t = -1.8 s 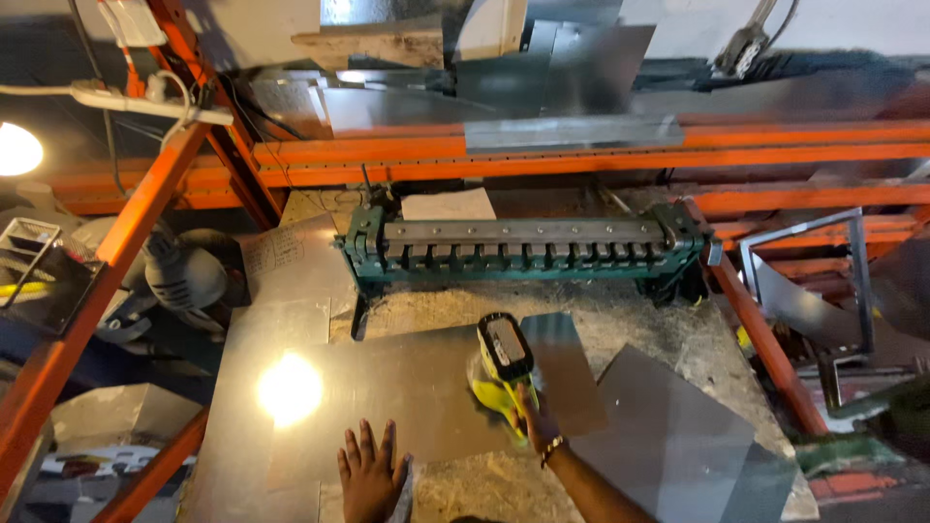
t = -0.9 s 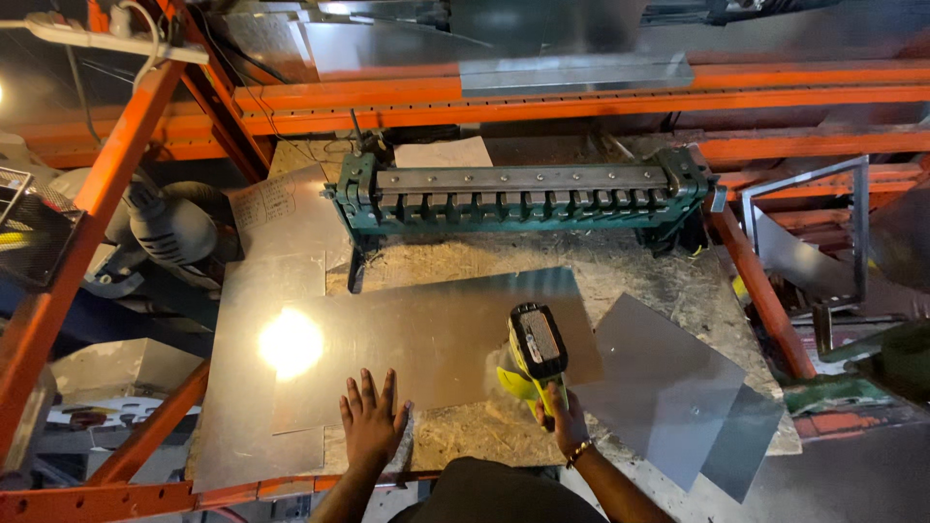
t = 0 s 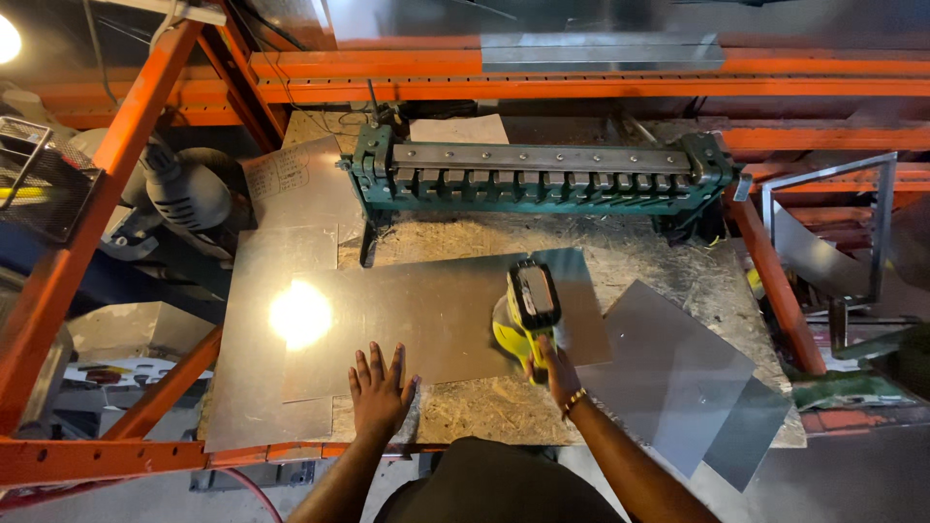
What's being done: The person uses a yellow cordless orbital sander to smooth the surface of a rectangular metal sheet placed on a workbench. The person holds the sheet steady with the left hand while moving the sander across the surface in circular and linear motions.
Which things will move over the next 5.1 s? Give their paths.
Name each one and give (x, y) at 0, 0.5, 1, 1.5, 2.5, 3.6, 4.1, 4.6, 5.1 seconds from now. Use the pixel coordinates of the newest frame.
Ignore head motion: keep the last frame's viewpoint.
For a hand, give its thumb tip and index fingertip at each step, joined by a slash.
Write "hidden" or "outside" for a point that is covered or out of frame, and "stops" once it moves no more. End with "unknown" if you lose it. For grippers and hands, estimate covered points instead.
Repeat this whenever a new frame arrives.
yellow cordless orbital sander: (529, 315) (559, 330) (537, 290) (519, 284) (571, 302) (545, 308) (558, 299) (539, 295) (545, 290)
long rectangular metal sheet: (445, 323) (441, 323) (445, 316) (439, 318) (427, 324) (447, 323) (436, 315) (423, 320) (437, 317)
right hand: (542, 336)/(530, 361) (572, 353)/(550, 378) (546, 309)/(530, 336) (531, 296)/(521, 324) (589, 312)/(564, 335) (555, 318)/(542, 346) (565, 311)/(549, 334) (546, 308)/(528, 331) (560, 301)/(546, 328)

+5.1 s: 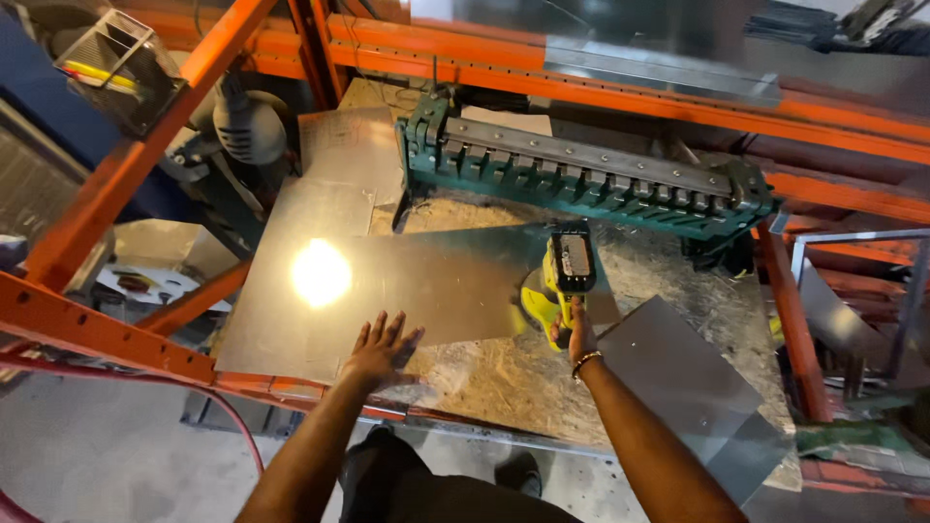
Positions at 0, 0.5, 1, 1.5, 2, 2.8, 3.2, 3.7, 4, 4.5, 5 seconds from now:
yellow cordless orbital sander: (562, 282) (574, 277) (545, 303) (476, 292) (469, 263) (576, 260) (541, 263) (455, 262) (447, 266) (522, 263) (588, 273)
long rectangular metal sheet: (453, 286) (454, 286) (441, 298) (440, 303) (439, 302) hidden hidden (437, 298) stops
left hand: (418, 385)/(419, 330) (417, 380)/(420, 326) (406, 410)/(409, 349) (400, 371)/(399, 346) (399, 343)/(388, 308) unknown
right hand: (575, 294)/(555, 319) (581, 281)/(559, 304) (557, 320)/(536, 342) (478, 308)/(479, 310) (463, 277)/(497, 268) (561, 267)/(598, 272) (526, 268)/(559, 267) (450, 284)/(469, 268) (446, 291)/(467, 277) (515, 278)/(529, 276) (563, 277)/(586, 287)

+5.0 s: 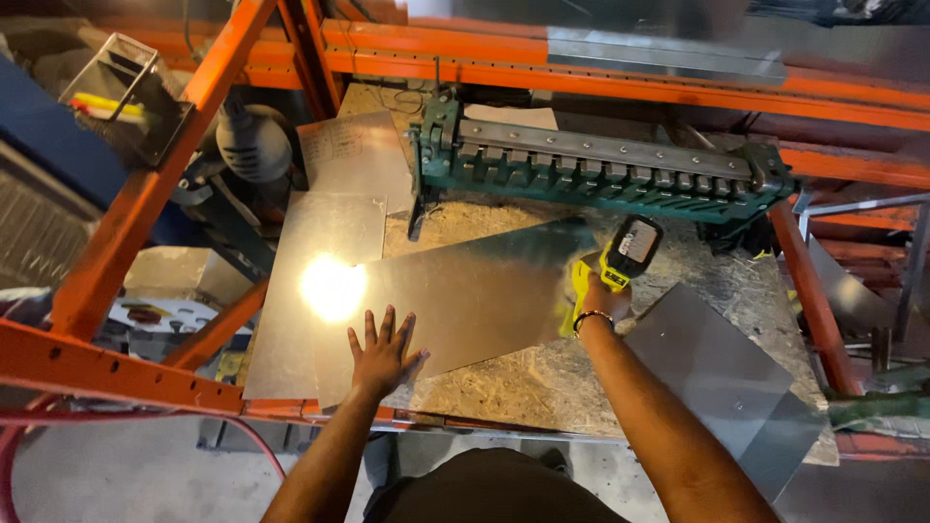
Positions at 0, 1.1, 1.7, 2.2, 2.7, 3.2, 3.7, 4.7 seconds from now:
yellow cordless orbital sander: (615, 267) (481, 307) (566, 275) (580, 250) (466, 274) (479, 297) (558, 271) (502, 255)
right hand: (590, 273)/(613, 281) (495, 335)/(503, 314) (561, 296)/(575, 290) (554, 264)/(557, 272) (467, 297)/(466, 297) (487, 318)/(498, 323) (550, 285)/(563, 297) (492, 279)/(499, 293)

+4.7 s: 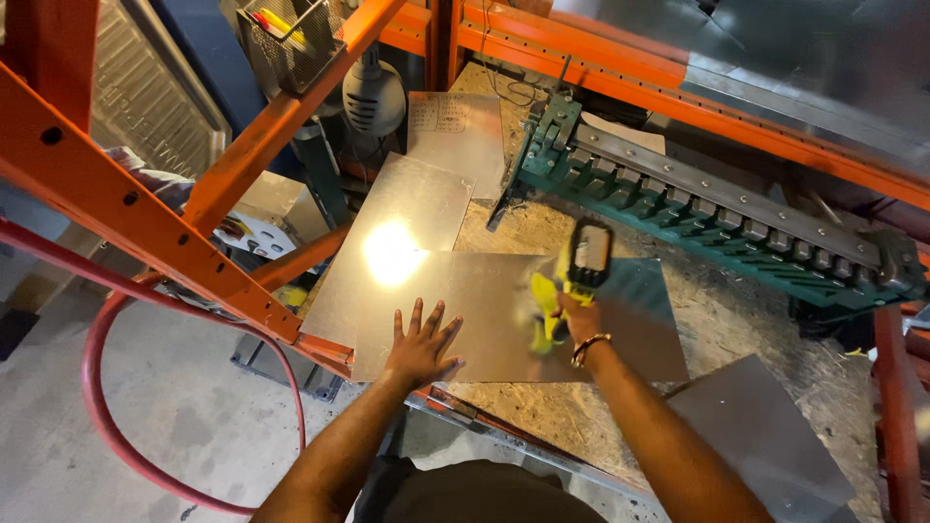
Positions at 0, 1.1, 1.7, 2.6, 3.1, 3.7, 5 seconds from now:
yellow cordless orbital sander: (574, 276) (646, 322) (610, 279) (577, 338) (669, 329) (648, 287) (510, 328)
left hand: (463, 360)/(461, 318) (456, 368)/(457, 322) (454, 366)/(457, 320) (448, 369)/(452, 321) (442, 375)/(450, 325) (442, 377)/(449, 324) (542, 394)/(524, 375)
right hand: (556, 296)/(559, 312) (642, 343)/(643, 346) (590, 297)/(602, 291) (577, 373)/(587, 366) (644, 347)/(650, 363) (622, 298)/(635, 302) (575, 346)/(590, 344)

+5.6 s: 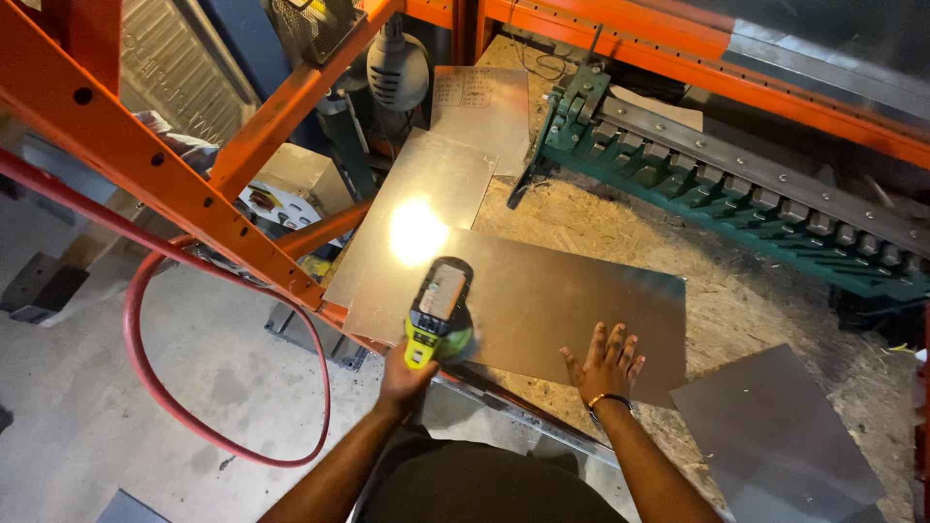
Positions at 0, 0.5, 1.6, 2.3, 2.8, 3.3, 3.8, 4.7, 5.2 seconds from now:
yellow cordless orbital sander: (439, 311) (421, 252) (530, 267) (441, 237) (408, 239) (493, 320) (462, 329) (357, 318) (414, 334)
long rectangular metal sheet: (520, 309) (527, 301) (534, 306) (534, 310) (525, 313) (536, 321) (541, 316) stops
left hand: (442, 363)/(431, 354) (431, 295)/(419, 297) (530, 317)/(522, 309) (437, 279)/(433, 270) (426, 279)/(415, 283) (489, 373)/(485, 367) (460, 370)/(456, 367) (378, 353)/(370, 359) (434, 381)/(426, 377)
right hand: (564, 351)/(602, 323) (568, 355)/(603, 328) (566, 361)/(583, 321) stops

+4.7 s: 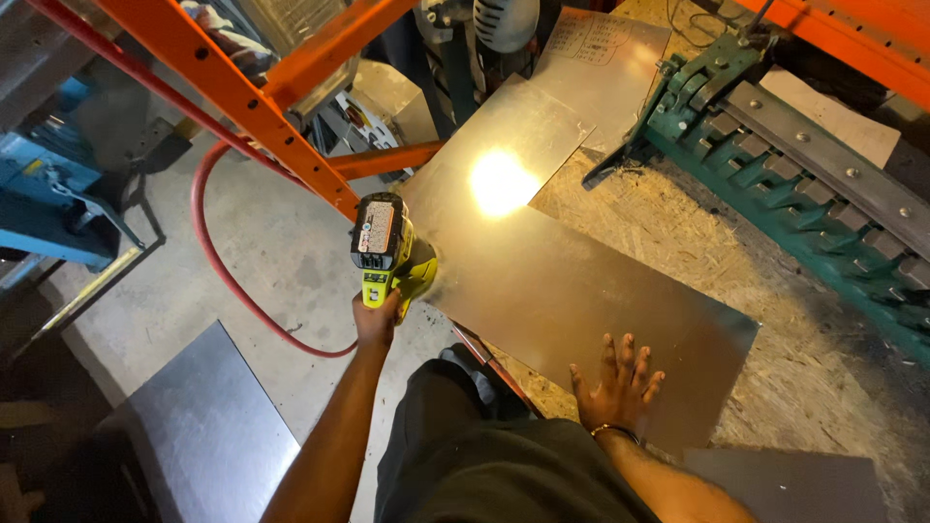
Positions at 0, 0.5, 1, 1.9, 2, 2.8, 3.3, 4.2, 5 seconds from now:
yellow cordless orbital sander: (389, 251) (435, 284) (490, 310) (530, 258) (522, 245) (470, 197) (434, 184) (428, 183) (475, 203)
left hand: (399, 290)/(390, 293) (437, 334)/(433, 328) (478, 361)/(476, 357) (511, 297)/(506, 294) (507, 286)/(502, 279) (465, 239)/(458, 242) (444, 224)/(434, 229) (441, 224)/(423, 229) (474, 250)/(468, 252)

